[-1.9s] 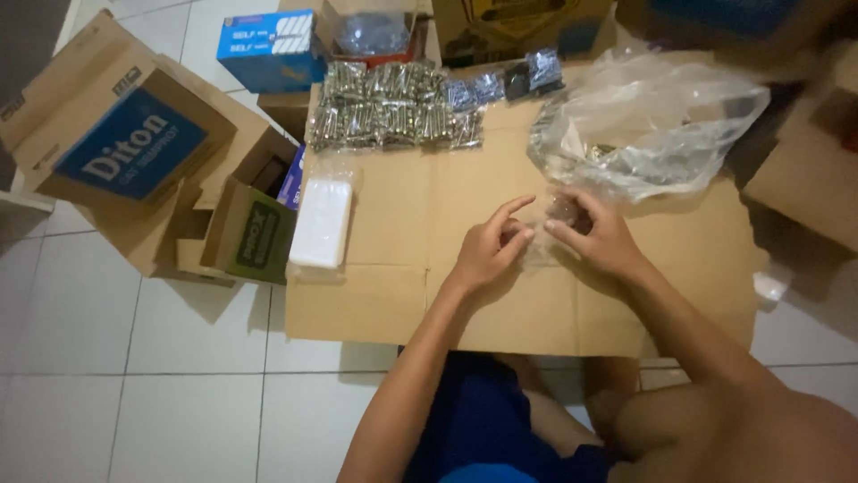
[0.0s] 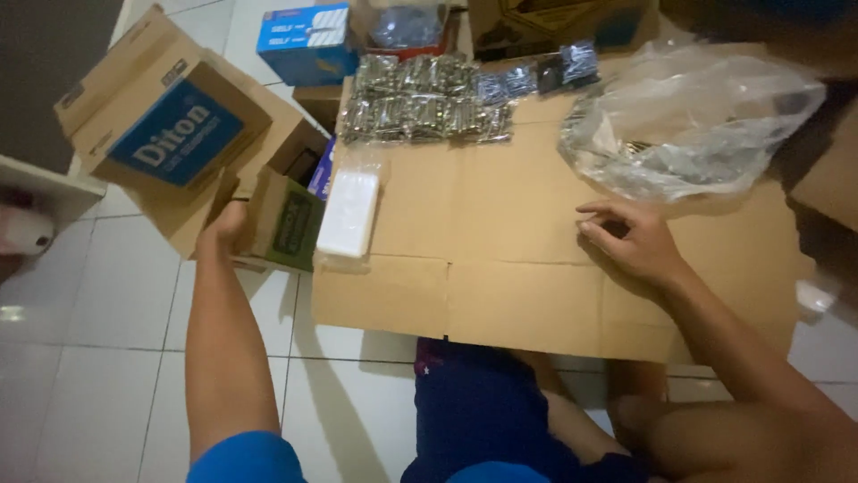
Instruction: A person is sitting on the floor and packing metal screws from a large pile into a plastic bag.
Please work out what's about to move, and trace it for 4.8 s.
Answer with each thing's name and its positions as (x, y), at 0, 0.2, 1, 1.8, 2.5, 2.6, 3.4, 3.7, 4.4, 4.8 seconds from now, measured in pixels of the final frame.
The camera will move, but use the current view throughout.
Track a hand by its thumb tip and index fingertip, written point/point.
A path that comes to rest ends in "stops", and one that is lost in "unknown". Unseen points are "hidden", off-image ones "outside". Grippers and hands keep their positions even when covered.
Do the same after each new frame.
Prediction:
small clear plastic bag: hidden hidden hidden hidden hidden hidden (553, 240) (601, 201) (600, 183) (605, 173)
left hand: (244, 215)/(241, 227) (233, 201)/(236, 212) (408, 327)/(397, 311) (334, 318)/(325, 317) (347, 310)/(342, 296) (343, 309)/(335, 299) (549, 224)/(548, 189) (591, 203)/(598, 160) (580, 170)/(581, 144) (581, 163)/(580, 156)
right hand: (583, 230)/(579, 212) (584, 227)/(579, 211) (589, 226)/(581, 213) (591, 229)/(584, 211) (590, 232)/(582, 216) (590, 231)/(582, 216) (616, 208)/(600, 185) (639, 189)/(646, 185) (626, 193)/(635, 191) (636, 191)/(642, 186)

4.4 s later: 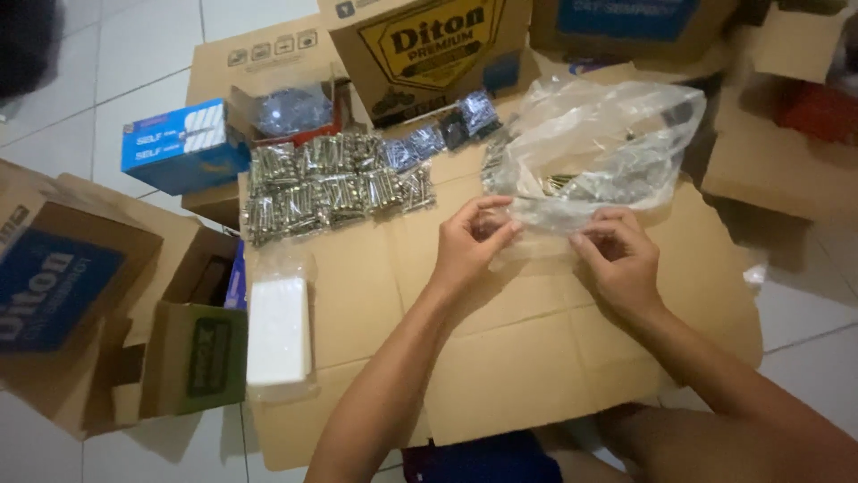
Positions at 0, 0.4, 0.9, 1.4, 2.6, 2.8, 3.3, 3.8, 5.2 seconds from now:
small clear plastic bag: (543, 236) (544, 225) (542, 222) (538, 224) (537, 250) (544, 247) (480, 187) (467, 183) (562, 211)
large translucent plastic bag of screws: (597, 153) (597, 153) (597, 153) (597, 153) (597, 153) (593, 149) (583, 131) (609, 113) (615, 129)
left hand: (521, 230)/(513, 203) (520, 224)/(516, 215) (498, 207)/(505, 204) (494, 208)/(500, 211) (517, 261)/(534, 218) (522, 265)/(537, 218) (504, 201)/(496, 184) (492, 181)/(490, 149) (563, 232)/(544, 201)
right hand: (570, 239)/(577, 235) (577, 233)/(581, 227) (582, 232)/(580, 229) (584, 236)/(579, 230) (583, 175)/(571, 176) (589, 165)/(587, 155) (568, 157)/(550, 107) (525, 76)/(525, 74) (597, 121)/(609, 120)

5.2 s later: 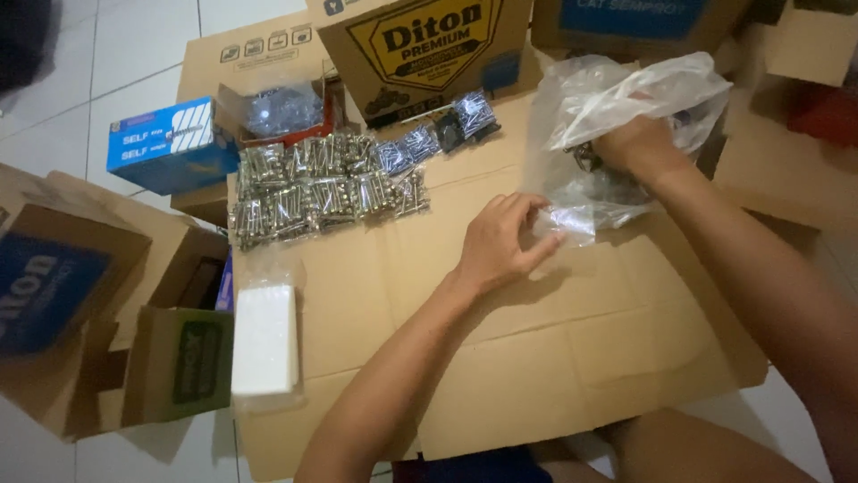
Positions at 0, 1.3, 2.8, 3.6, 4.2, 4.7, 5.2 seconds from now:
small clear plastic bag: (563, 223) (529, 226) (522, 235) (540, 216) (536, 210) (540, 208) (546, 202)
long metal screw: hidden (626, 154) (545, 209) (589, 198) (582, 199) (607, 203) (600, 193)
left hand: (563, 244)/(544, 212) (536, 202)/(532, 188) (523, 238)/(526, 208) (517, 223)/(517, 199) (519, 220)/(512, 195) (525, 212)/(525, 192) (526, 216)/(527, 196)
right hand: (601, 130)/(613, 129) (640, 164)/(636, 159) (551, 206)/(557, 198) (567, 193)/(592, 194) (569, 204)/(589, 199) (591, 203)/(610, 198) (600, 201)/(611, 193)

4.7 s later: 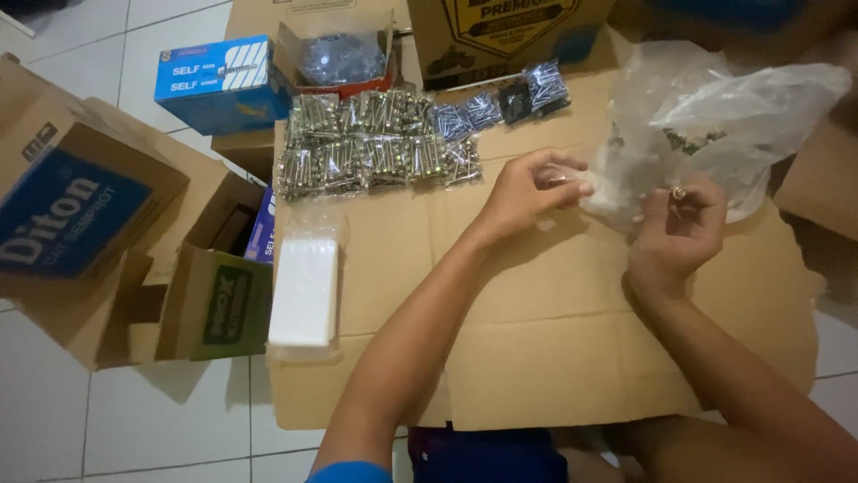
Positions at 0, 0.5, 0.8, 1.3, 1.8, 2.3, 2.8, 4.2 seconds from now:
small clear plastic bag: (599, 192) (607, 186) (605, 206) (610, 212) (615, 209) (630, 221) (617, 225) (598, 181)
long metal screw: (674, 195) (670, 183) (646, 201) (645, 202) (623, 205) (635, 215) (617, 225) (560, 175)
left hand: (587, 193)/(586, 172) (583, 198)/(585, 177) (588, 210)/(591, 185) (596, 209)/(603, 195) (603, 207)/(605, 197) (606, 219)/(611, 202) (608, 243)/(614, 208) (581, 185)/(590, 150)
right hand: (655, 193)/(680, 190) (669, 192)/(683, 184) (646, 214)/(678, 196) (653, 220)/(678, 216) (640, 225)/(647, 218) (663, 221)/(654, 213) (639, 243)/(640, 228) (743, 148)/(723, 140)

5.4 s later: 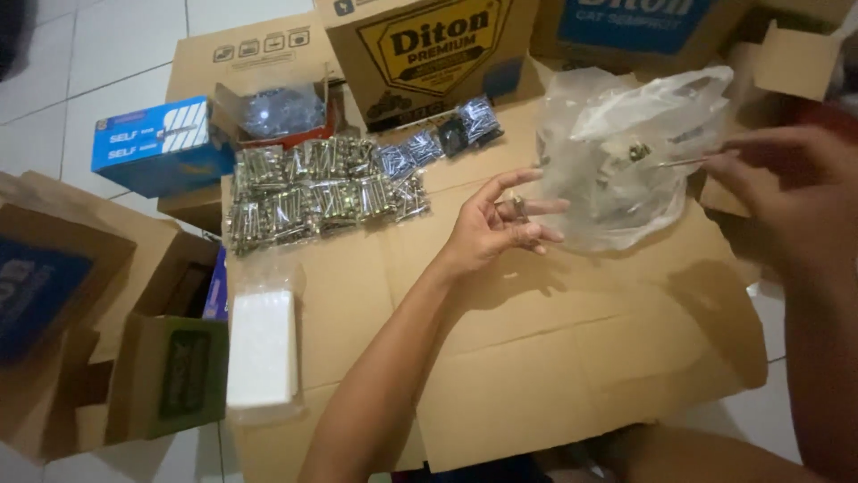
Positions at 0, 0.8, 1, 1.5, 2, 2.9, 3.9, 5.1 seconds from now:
small clear plastic bag: (536, 217) (541, 226) (538, 232) (561, 234) (581, 232) (570, 232) (584, 242) (581, 243)
long metal screw: (520, 212) (524, 219) (519, 224) (529, 227) (534, 230) (523, 226) (545, 236) (546, 237)
long metal screw: (686, 161) (666, 188) (634, 210) (614, 220) (597, 232) (599, 236) (591, 251) (592, 236)
left hand: (532, 233)/(537, 175) (545, 230)/(545, 195) (551, 237)/(549, 201) (560, 246)/(563, 204) (564, 248)/(568, 215) (557, 232)/(556, 199) (575, 259)/(581, 221) (575, 250)/(578, 228)
right hand: (710, 169)/(737, 149) (688, 193)/(713, 178) (659, 210)/(686, 193) (626, 235)/(643, 215) (611, 241)/(625, 230) (618, 245)/(607, 241) (609, 272)/(611, 250) (603, 268)/(614, 252)

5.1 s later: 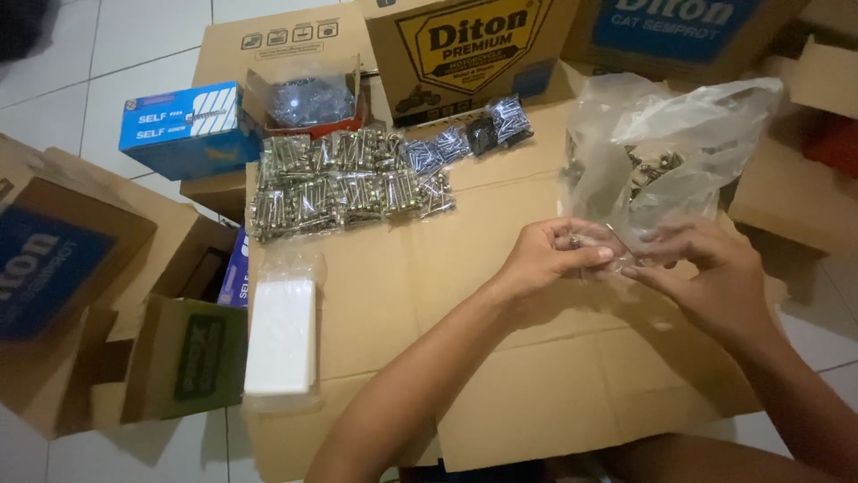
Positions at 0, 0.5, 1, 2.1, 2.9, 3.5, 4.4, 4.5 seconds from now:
small clear plastic bag: (610, 250) (611, 253) (613, 253) (618, 255) (540, 204) (545, 207) (569, 223) (567, 224)
long metal screw: (574, 241) (573, 244) (573, 239) (588, 241) (533, 190) (536, 197) (560, 212) (558, 214)
long metal screw: (621, 243) (616, 259) (616, 262) (596, 269) (545, 208) (544, 201) (566, 220) (566, 222)
left hand: (604, 256)/(606, 235) (601, 255)/(604, 236) (599, 253)/(606, 237) (599, 257)/(603, 240) (538, 191)/(534, 164) (561, 214)/(535, 158) (574, 234)/(571, 183) (574, 236)/(572, 184)
right hand: (631, 276)/(644, 261) (637, 280)/(631, 255) (663, 284)/(637, 272) (695, 278)/(675, 265) (656, 176)/(650, 156) (615, 198)/(630, 181) (744, 199)/(766, 157) (752, 197)/(776, 174)

